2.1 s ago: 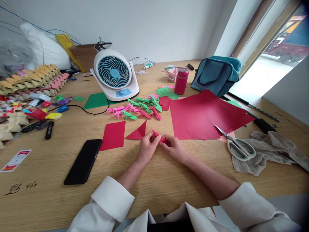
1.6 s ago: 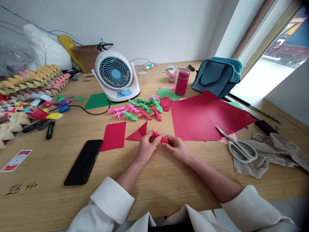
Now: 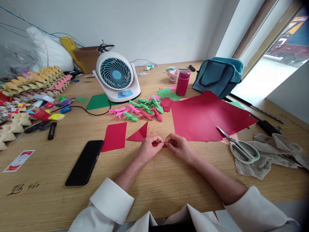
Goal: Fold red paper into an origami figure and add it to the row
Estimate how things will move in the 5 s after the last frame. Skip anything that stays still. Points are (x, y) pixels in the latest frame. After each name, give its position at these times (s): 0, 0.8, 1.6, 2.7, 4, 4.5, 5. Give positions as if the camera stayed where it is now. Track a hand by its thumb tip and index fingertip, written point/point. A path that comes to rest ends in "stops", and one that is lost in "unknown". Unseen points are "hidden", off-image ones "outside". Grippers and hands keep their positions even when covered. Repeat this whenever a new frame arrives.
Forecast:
small folded red origami figure: (162, 145) (163, 142) (168, 154) (169, 153) stops
left hand: (162, 143)/(163, 146) (163, 141)/(160, 141) (165, 151)/(167, 152) (165, 154)/(165, 155) stops
right hand: (166, 144)/(166, 145) (168, 142)/(167, 141) (171, 155)/(171, 156) (172, 155)/(173, 158) (174, 154)/(174, 157) (174, 153)/(176, 157) (178, 154)/(180, 157)

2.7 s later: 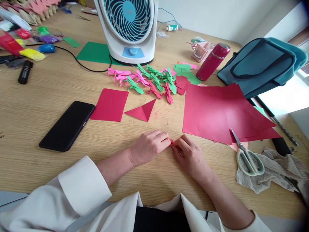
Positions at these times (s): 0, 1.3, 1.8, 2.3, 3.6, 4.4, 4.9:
right hand: (174, 145)/(174, 149) (176, 145)/(176, 148) (177, 144)/(177, 149) (180, 146)/(182, 150) (182, 153)/(173, 147) (180, 153)/(170, 146) (187, 154)/(177, 151)

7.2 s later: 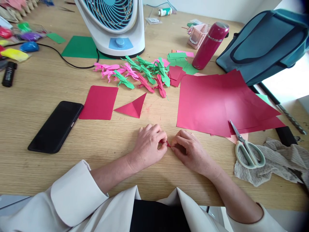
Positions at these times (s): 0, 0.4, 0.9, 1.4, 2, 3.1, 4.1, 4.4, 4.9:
small folded red origami figure: (167, 144) (167, 144) (167, 144) (167, 143) (165, 142) (164, 141) (159, 137) (154, 127) (158, 127)
left hand: (162, 143)/(163, 144) (163, 143)/(164, 144) (163, 143)/(163, 144) (164, 143)/(163, 144) (158, 140)/(164, 141) (157, 140)/(164, 141) (156, 138)/(160, 137) (154, 131)/(156, 112) (156, 128)/(152, 131)
right hand: (174, 147)/(174, 150) (175, 147)/(168, 148) (179, 147)/(168, 147) (178, 149)/(166, 147) (179, 151)/(169, 151) (180, 152)/(170, 152) (161, 141)/(160, 144) (158, 131)/(159, 135) (153, 138)/(157, 134)

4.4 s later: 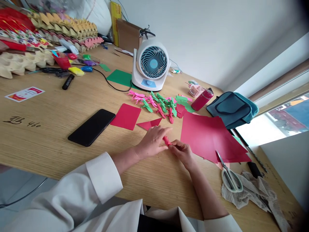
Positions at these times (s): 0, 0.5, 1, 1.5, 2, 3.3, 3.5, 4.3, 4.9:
small folded red origami figure: (167, 142) (171, 142) (173, 144) (174, 144) (169, 153) (167, 153) stops
left hand: (166, 145)/(172, 131) (169, 142)/(166, 144) (169, 145)/(167, 148) (168, 144)/(168, 147) (166, 150)/(169, 152) (163, 154)/(164, 155) (163, 153)/(163, 156) (162, 152)/(161, 157) (160, 153)/(161, 155)
right hand: (170, 145)/(169, 149) (169, 148)/(169, 147) (173, 143)/(171, 146) (173, 144)/(176, 138) (171, 158)/(169, 156) (170, 155)/(168, 158) (170, 155)/(168, 158) stops

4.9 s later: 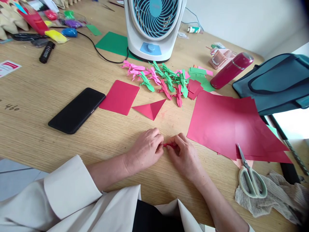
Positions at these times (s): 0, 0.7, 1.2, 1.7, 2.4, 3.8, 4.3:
small folded red origami figure: (167, 145) (166, 145) (167, 145) (171, 146) (179, 144) (181, 140) (183, 141)
left hand: (159, 145)/(160, 148) (156, 145)/(158, 148) (161, 143)/(159, 147) (161, 144)/(163, 145) (175, 147)/(173, 147) (178, 145)/(172, 150) (185, 144)/(177, 144)
right hand: (171, 147)/(169, 149) (170, 146)/(169, 148) (170, 146)/(169, 148) (173, 148)/(173, 148) (181, 144)/(181, 141) (183, 139)/(183, 142) (187, 139)/(185, 141)

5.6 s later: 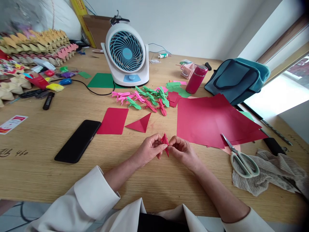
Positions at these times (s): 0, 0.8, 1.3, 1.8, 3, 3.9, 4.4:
small folded red origami figure: (166, 142) (163, 139) (163, 140) (163, 140) (159, 138) (161, 138) (162, 138)
left hand: (170, 145)/(165, 146) (167, 141)/(163, 143) (169, 146)/(165, 147) (168, 144)/(163, 146) (166, 140)/(162, 138) (168, 142)/(163, 141) (167, 142)/(163, 143)
right hand: (166, 146)/(170, 149) (164, 148)/(165, 151) (163, 148)/(166, 152) (164, 147)/(165, 151) (166, 148)/(170, 153) (163, 152)/(169, 156) (163, 149)/(169, 154)

